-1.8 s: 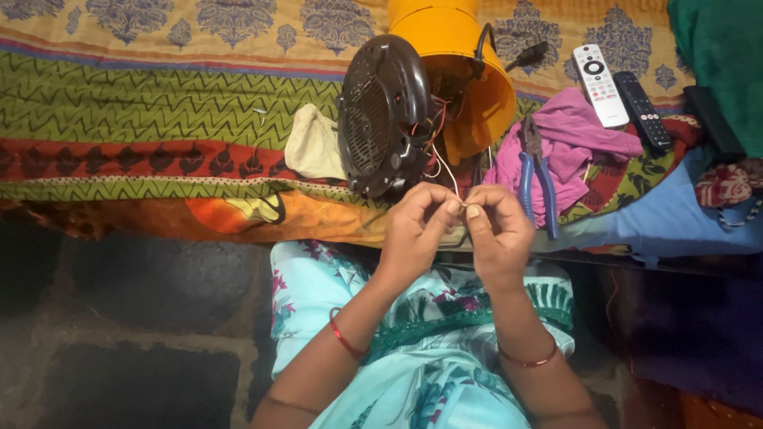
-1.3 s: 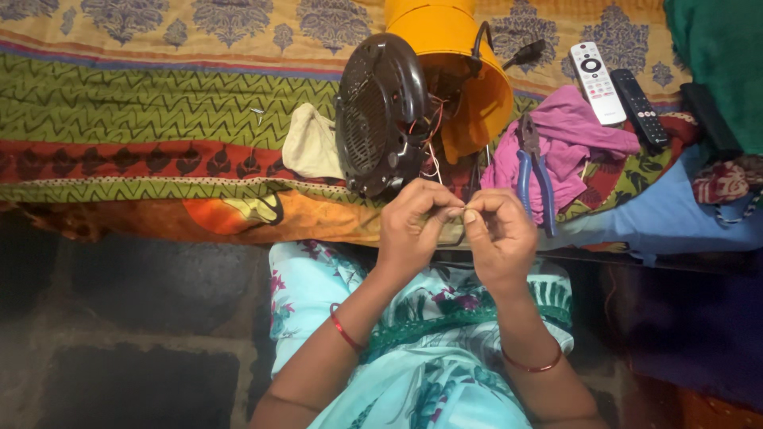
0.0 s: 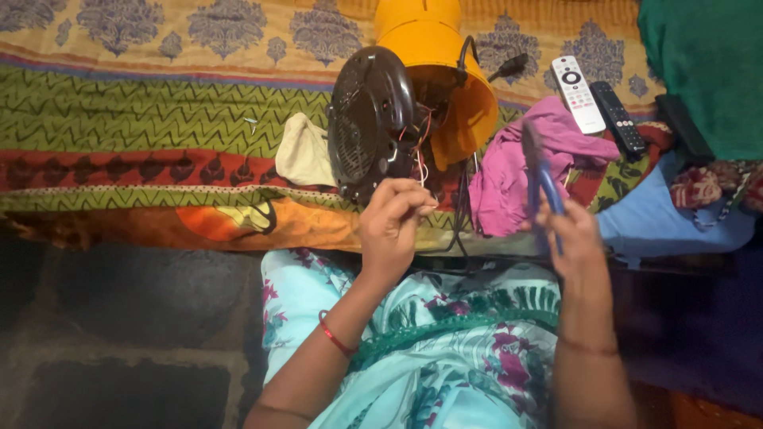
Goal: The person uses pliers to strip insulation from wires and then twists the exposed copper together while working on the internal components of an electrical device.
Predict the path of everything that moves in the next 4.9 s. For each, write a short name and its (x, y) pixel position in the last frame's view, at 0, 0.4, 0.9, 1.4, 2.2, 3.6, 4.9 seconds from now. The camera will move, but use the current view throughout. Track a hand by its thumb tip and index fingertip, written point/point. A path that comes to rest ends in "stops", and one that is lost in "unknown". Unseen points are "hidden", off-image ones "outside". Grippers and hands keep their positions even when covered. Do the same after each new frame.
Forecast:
blue-handled pliers: (541, 185) (480, 234) (457, 246) (457, 245) (448, 258) (459, 247) (457, 250)
left hand: (423, 206)/(427, 201) (399, 195)/(403, 191) (407, 199)/(409, 197) (410, 198)/(407, 197) (409, 202)/(407, 202) (425, 201)/(420, 197) (418, 207)/(412, 204)
right hand: (533, 211)/(535, 209) (490, 300)/(474, 270) (471, 304)/(453, 280) (469, 291)/(456, 278) (453, 313)/(462, 308) (476, 287)/(468, 280) (475, 282)/(471, 266)

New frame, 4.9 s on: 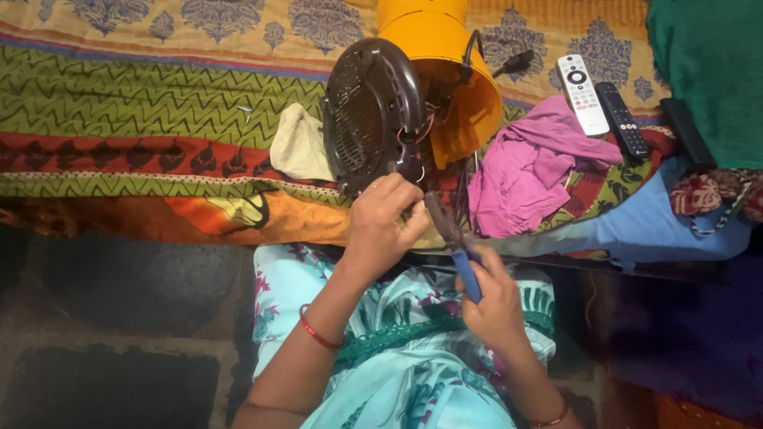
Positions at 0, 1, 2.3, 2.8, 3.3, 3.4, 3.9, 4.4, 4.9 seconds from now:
right hand: (474, 283)/(471, 267) (456, 314)/(442, 289) (468, 298)/(454, 287) (470, 295)/(464, 281) (459, 313)/(459, 308) (457, 314)/(458, 309) (471, 290)/(463, 266) (466, 294)/(464, 263) (464, 303)/(456, 293)

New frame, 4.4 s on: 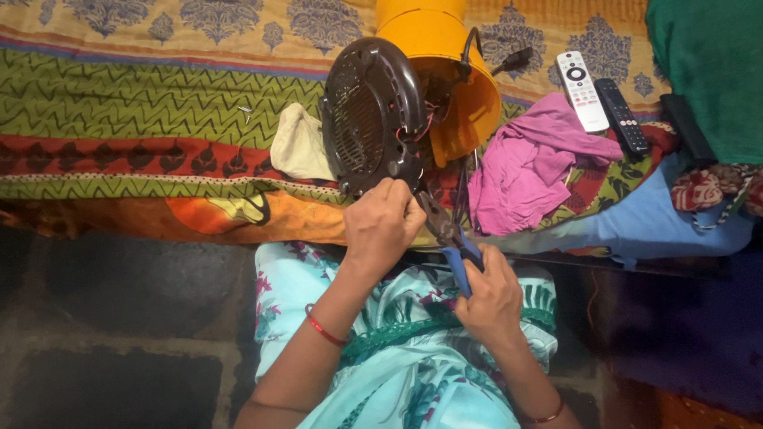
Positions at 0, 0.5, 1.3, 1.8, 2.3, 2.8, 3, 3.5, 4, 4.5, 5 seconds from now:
blue-handled pliers: (454, 245) (456, 251) (454, 253) (455, 254) (456, 252) (458, 254) (457, 263) (456, 252) (454, 257) (441, 262) (466, 291)
thin white wire: (420, 178) (423, 176) (421, 176) (419, 177) (420, 177) (420, 177) (419, 176) (419, 178) (422, 178) (420, 179) (392, 155)
left hand: (411, 197)/(402, 204) (422, 201)/(416, 198) (417, 203)/(412, 203) (416, 202)/(410, 202) (419, 202)/(413, 201) (424, 203)/(420, 192) (421, 205)/(421, 193) (419, 205)/(412, 204) (425, 205)/(418, 199) (416, 198)/(412, 200) (368, 174)/(369, 174)
right hand: (465, 291)/(463, 261) (463, 300)/(454, 290) (465, 302)/(444, 262) (465, 303)/(446, 264) (468, 295)/(449, 267) (461, 309)/(462, 301) (466, 325)/(468, 314) (459, 297)/(454, 287) (459, 325)/(460, 312) (440, 330)/(445, 320) (444, 323)/(447, 321)

